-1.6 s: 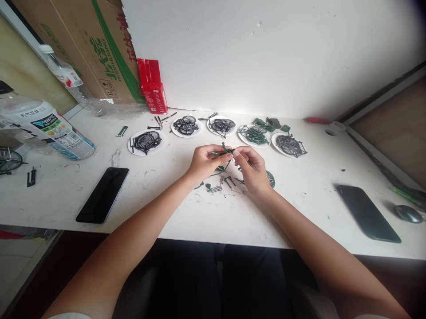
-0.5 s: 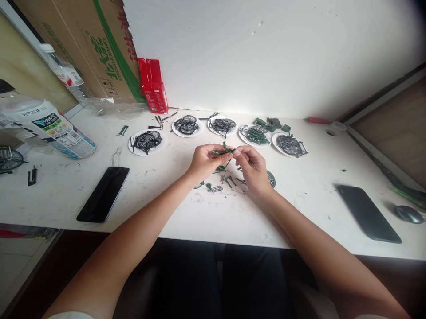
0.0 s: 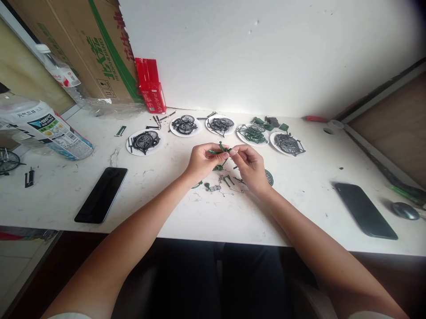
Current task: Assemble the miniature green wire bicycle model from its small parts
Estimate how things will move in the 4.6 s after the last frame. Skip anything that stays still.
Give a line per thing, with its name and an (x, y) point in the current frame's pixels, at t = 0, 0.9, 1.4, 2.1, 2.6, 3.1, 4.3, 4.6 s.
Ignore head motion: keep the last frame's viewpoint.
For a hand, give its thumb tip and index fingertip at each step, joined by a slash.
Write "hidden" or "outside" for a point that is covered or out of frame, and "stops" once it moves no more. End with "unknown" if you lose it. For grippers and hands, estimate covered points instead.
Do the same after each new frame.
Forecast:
green miniature bicycle frame: (222, 152) (220, 153) (220, 152) (203, 154) (200, 160) (200, 163) stops
small thin screwdriver: (236, 167) (255, 162) (254, 161) (240, 149) (228, 154) (224, 158) stops
left hand: (232, 155)/(228, 148) (233, 155)/(228, 149) (230, 156)/(226, 149) (212, 145)/(212, 147) (209, 157)/(210, 159) (210, 159)/(210, 162) stops
right hand: (231, 151)/(232, 154) (231, 154)/(229, 154) (233, 149)/(229, 154) (237, 149)/(227, 145) (228, 157)/(225, 151) (227, 156)/(222, 155) stops

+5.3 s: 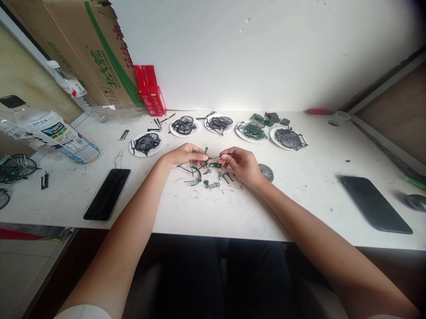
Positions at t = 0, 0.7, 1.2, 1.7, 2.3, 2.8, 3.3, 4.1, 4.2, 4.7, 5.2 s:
green miniature bicycle frame: (200, 163) (199, 162) (200, 163) (200, 163) (200, 162) (206, 148) (209, 149) (209, 150) (210, 151) (213, 152) (209, 149)
left hand: (210, 159)/(210, 160) (209, 159)/(209, 160) (209, 160)/(210, 160) (209, 159)/(210, 159) (208, 160)/(210, 160) (218, 154)/(213, 147) (216, 151)/(216, 149) (215, 150)/(218, 146) (214, 150)/(219, 147) (209, 150)/(221, 148) (212, 149)/(217, 146)
right hand: (221, 154)/(222, 157) (222, 153)/(223, 164) (220, 156)/(226, 162) (220, 158)/(224, 160) (219, 157)/(226, 163) (223, 154)/(222, 159) (227, 148)/(225, 165) (228, 150)/(232, 156) (228, 150)/(232, 156) (226, 146)/(229, 158) (224, 153)/(221, 161)

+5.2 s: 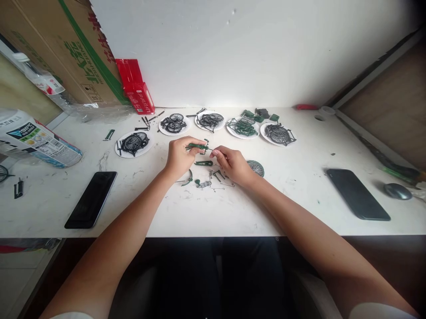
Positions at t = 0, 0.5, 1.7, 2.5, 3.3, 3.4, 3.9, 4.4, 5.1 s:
left hand: (201, 147)/(206, 144) (200, 148)/(208, 147) (199, 149)/(208, 147) (205, 149)/(208, 145) stops
right hand: (213, 151)/(212, 160) (213, 149)/(216, 164) (214, 149)/(216, 163) (212, 150)/(213, 154) (212, 150)/(215, 164) (213, 151)/(215, 164) (217, 151)/(224, 150) (217, 150)/(222, 152) (215, 150)/(219, 152)

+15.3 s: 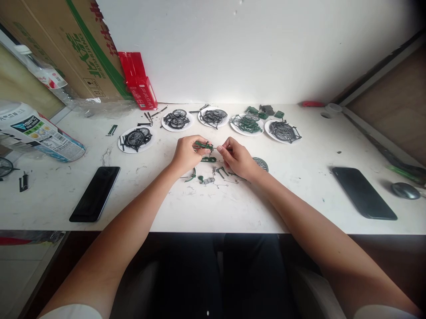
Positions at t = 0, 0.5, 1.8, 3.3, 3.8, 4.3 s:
right hand: (216, 147)/(225, 153) (216, 147)/(224, 154) (215, 149)/(217, 159) stops

